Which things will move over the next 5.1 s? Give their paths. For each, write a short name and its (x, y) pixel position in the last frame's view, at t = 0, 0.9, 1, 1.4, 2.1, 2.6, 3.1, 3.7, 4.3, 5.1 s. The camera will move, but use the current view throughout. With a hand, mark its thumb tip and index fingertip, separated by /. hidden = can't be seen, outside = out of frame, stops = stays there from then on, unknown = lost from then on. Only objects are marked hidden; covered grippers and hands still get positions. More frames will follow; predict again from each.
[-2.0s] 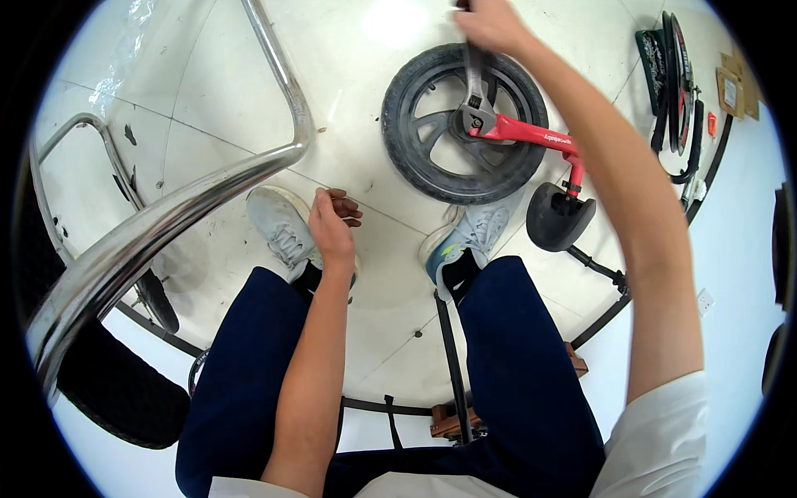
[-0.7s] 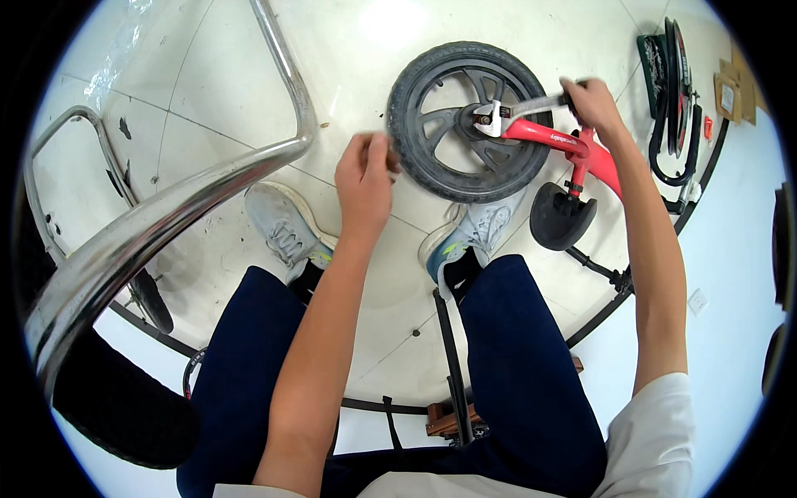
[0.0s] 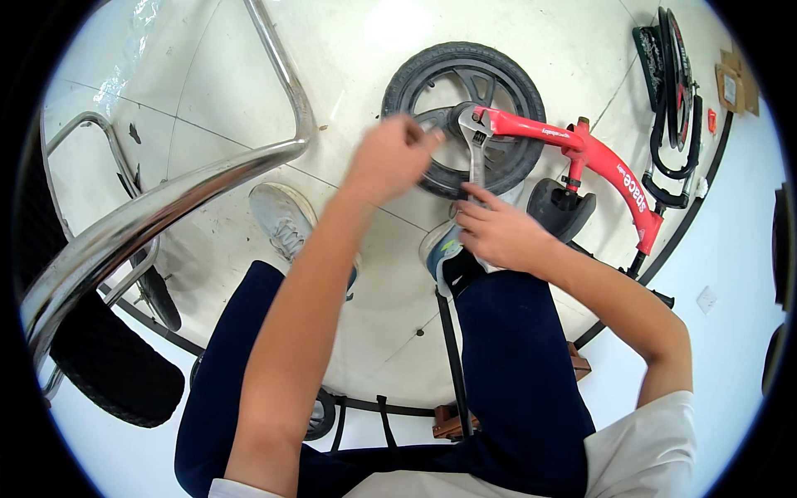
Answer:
silver adjustable wrench: (477, 152) (519, 86) (503, 77) (407, 87) (367, 151) (362, 153) (530, 124) (518, 112) (514, 106) (496, 93)
left hand: (438, 133)/(419, 143) (503, 101)/(485, 63) (497, 94)/(476, 58) (424, 110)/(407, 95) (370, 180)/(362, 167) (364, 174)/(364, 167) (474, 101)/(486, 93) (462, 113)/(471, 105) (469, 132)/(471, 108) (472, 146)/(453, 125)
right hand: (474, 237)/(472, 231) (545, 63)/(558, 65) (520, 57)/(532, 59) (444, 53)/(455, 54) (475, 121)/(485, 117) (485, 102)/(493, 100) (567, 120)/(566, 123) (551, 105)/(554, 103) (542, 98)/(542, 92) (517, 76)/(505, 61)

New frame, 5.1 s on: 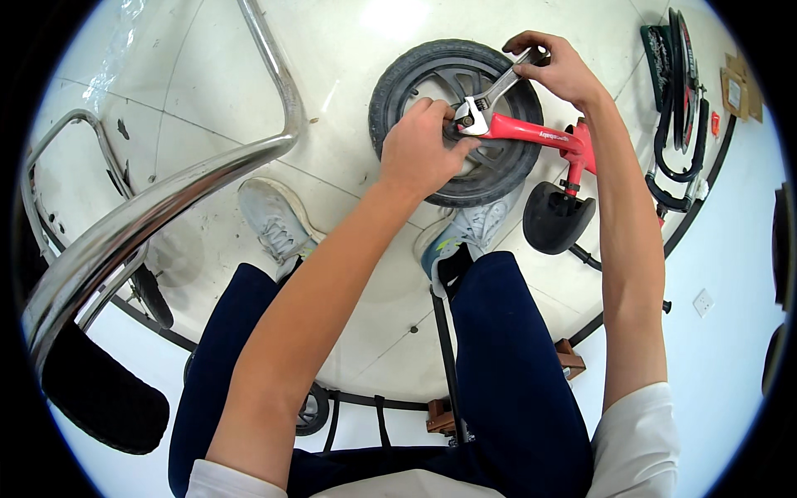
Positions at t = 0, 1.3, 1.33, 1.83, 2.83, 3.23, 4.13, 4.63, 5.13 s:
silver adjustable wrench: (498, 87) (488, 111) (490, 109) (488, 113) (495, 108) (516, 100) (447, 131) (534, 138) (473, 57)
left hand: (472, 142)/(452, 119) (479, 139)/(476, 103) (479, 139)/(477, 103) (481, 141)/(479, 99) (482, 143)/(479, 100) (483, 141)/(475, 100) (452, 144)/(422, 136) (527, 122)/(533, 133) (493, 76)/(501, 97)
right hand: (520, 69)/(508, 53) (484, 114)/(507, 112) (486, 115)/(506, 111) (495, 115)/(499, 106) (503, 112)/(505, 100) (555, 67)/(565, 91) (397, 208)/(393, 203) (576, 180)/(581, 151) (471, 14)/(487, 2)

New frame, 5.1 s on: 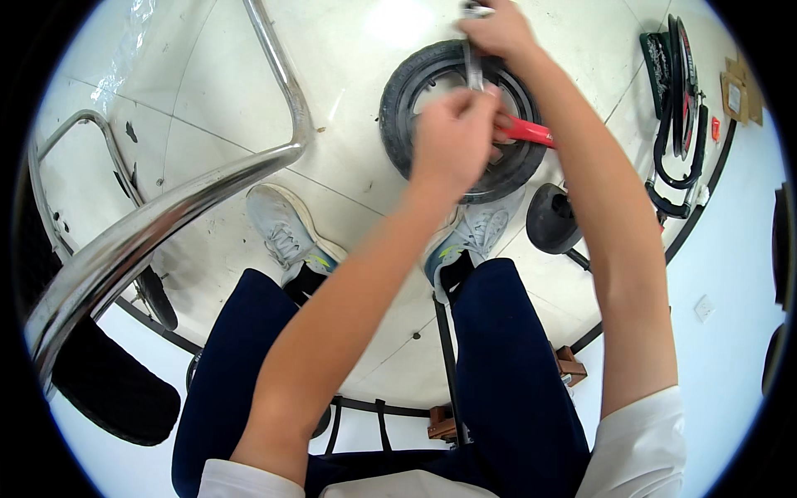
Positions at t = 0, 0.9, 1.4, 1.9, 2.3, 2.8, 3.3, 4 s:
silver adjustable wrench: (474, 68) (450, 159) (464, 160) (465, 159) (465, 160) (462, 159) (463, 159) (528, 128)
left hand: (493, 88)/(501, 108) (445, 165)/(445, 197) (459, 172)/(466, 201) (459, 172)/(467, 202) (460, 172)/(467, 200) (453, 170)/(458, 202) (458, 172)/(462, 204) (527, 146)/(524, 170)
right hand: (472, 26)/(487, 13) (472, 178)/(479, 164) (476, 138)/(462, 147) (477, 133)/(462, 142) (470, 135)/(465, 140) (470, 137)/(465, 135) (473, 136)/(466, 136) (569, 140)/(569, 135)

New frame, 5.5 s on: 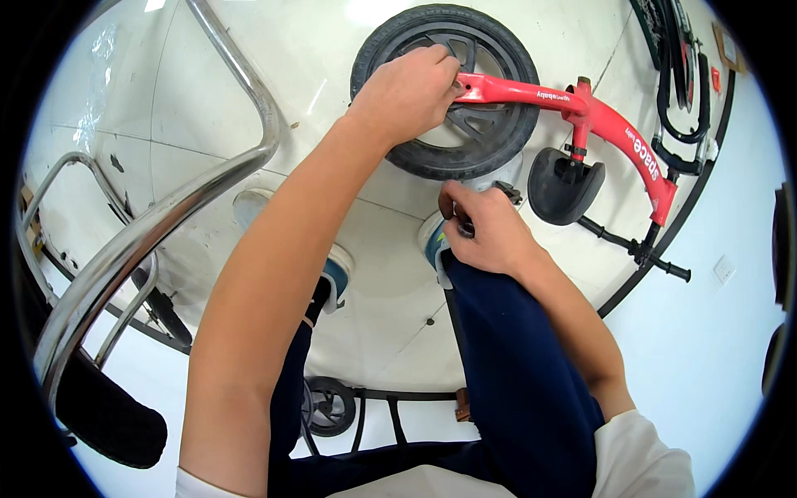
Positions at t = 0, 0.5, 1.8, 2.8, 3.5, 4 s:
silver adjustable wrench: (496, 193) (497, 203) (503, 224) hidden (612, 131) (597, 137)
small black spoked wheel: (445, 92) (445, 92) (440, 82) (444, 89) (441, 87) (362, 68)
left hand: (452, 87)/(447, 81) (451, 110)/(452, 95) (431, 79)/(431, 73) (447, 85)/(435, 79) (382, 81)/(358, 92) (335, 69)/(299, 66)
right hand: (456, 222)/(455, 212) (482, 210)/(483, 201) (479, 138)/(494, 141) (467, 176)/(472, 196) (531, 128)/(528, 101) (527, 137)/(528, 126)

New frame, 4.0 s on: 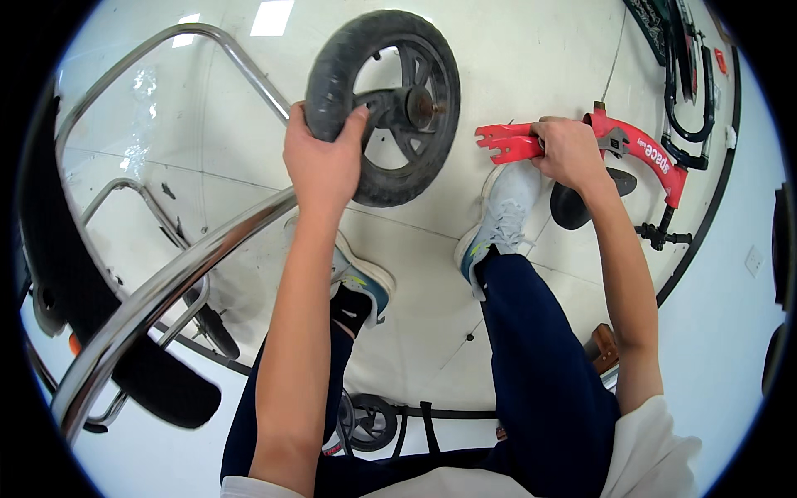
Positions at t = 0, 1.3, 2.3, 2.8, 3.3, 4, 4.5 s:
small black spoked wheel: (389, 108) outside (284, 446) outside outside outside outside
red balance bike frame with seat and handlebar: (613, 132) (668, 216) stops
left hand: (367, 111)/(337, 110) outside (333, 393)/(275, 261) outside/(269, 365) outside/(230, 419) outside outside/(340, 459)
right hand: (542, 153)/(542, 142) outside/(454, 450) outside/(460, 400) outside/(492, 472) unknown

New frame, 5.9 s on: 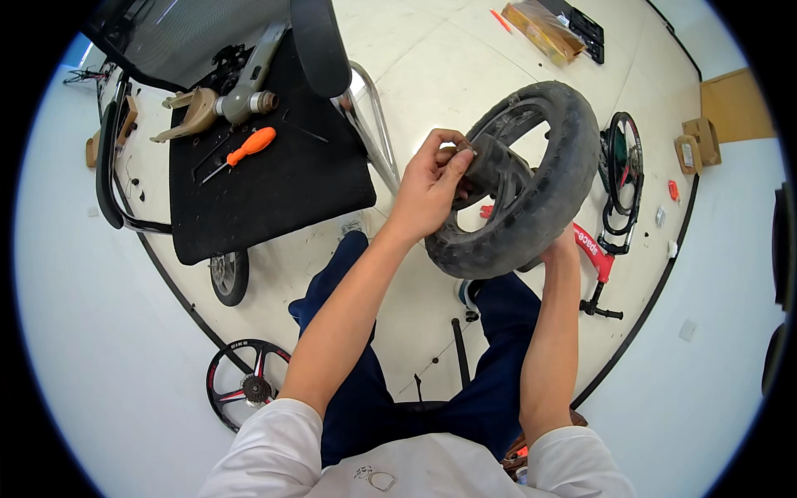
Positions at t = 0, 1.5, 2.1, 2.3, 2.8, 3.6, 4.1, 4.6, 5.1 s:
silver adjustable wrench: hidden (507, 224) (584, 357) (542, 374) (515, 370) (510, 369) (514, 354) (518, 342) hidden
small black spoked wheel: (513, 179) (235, 314) (278, 288) (296, 292) hidden hidden hidden hidden hidden
red balance bike frame with seat and handlebar: (568, 228) (568, 228) (568, 228) (568, 228) (581, 232) (599, 239) (614, 243) (586, 233) (563, 222)
left hand: (472, 156)/(470, 148) (212, 318)/(212, 316) (294, 293)/(290, 291) (335, 257)/(336, 254) (493, 223)/(494, 198) (527, 234)/(516, 224) (529, 220)/(520, 208) (498, 209)/(491, 199) (484, 206)/(480, 204)
right hand: (539, 182)/(529, 174) (510, 168)/(499, 177) (592, 315)/(585, 319) (553, 341)/(546, 343) (521, 340)/(513, 343) (515, 334)/(507, 335) (523, 339)/(517, 340) (523, 312)/(520, 316) (514, 308)/(519, 305)

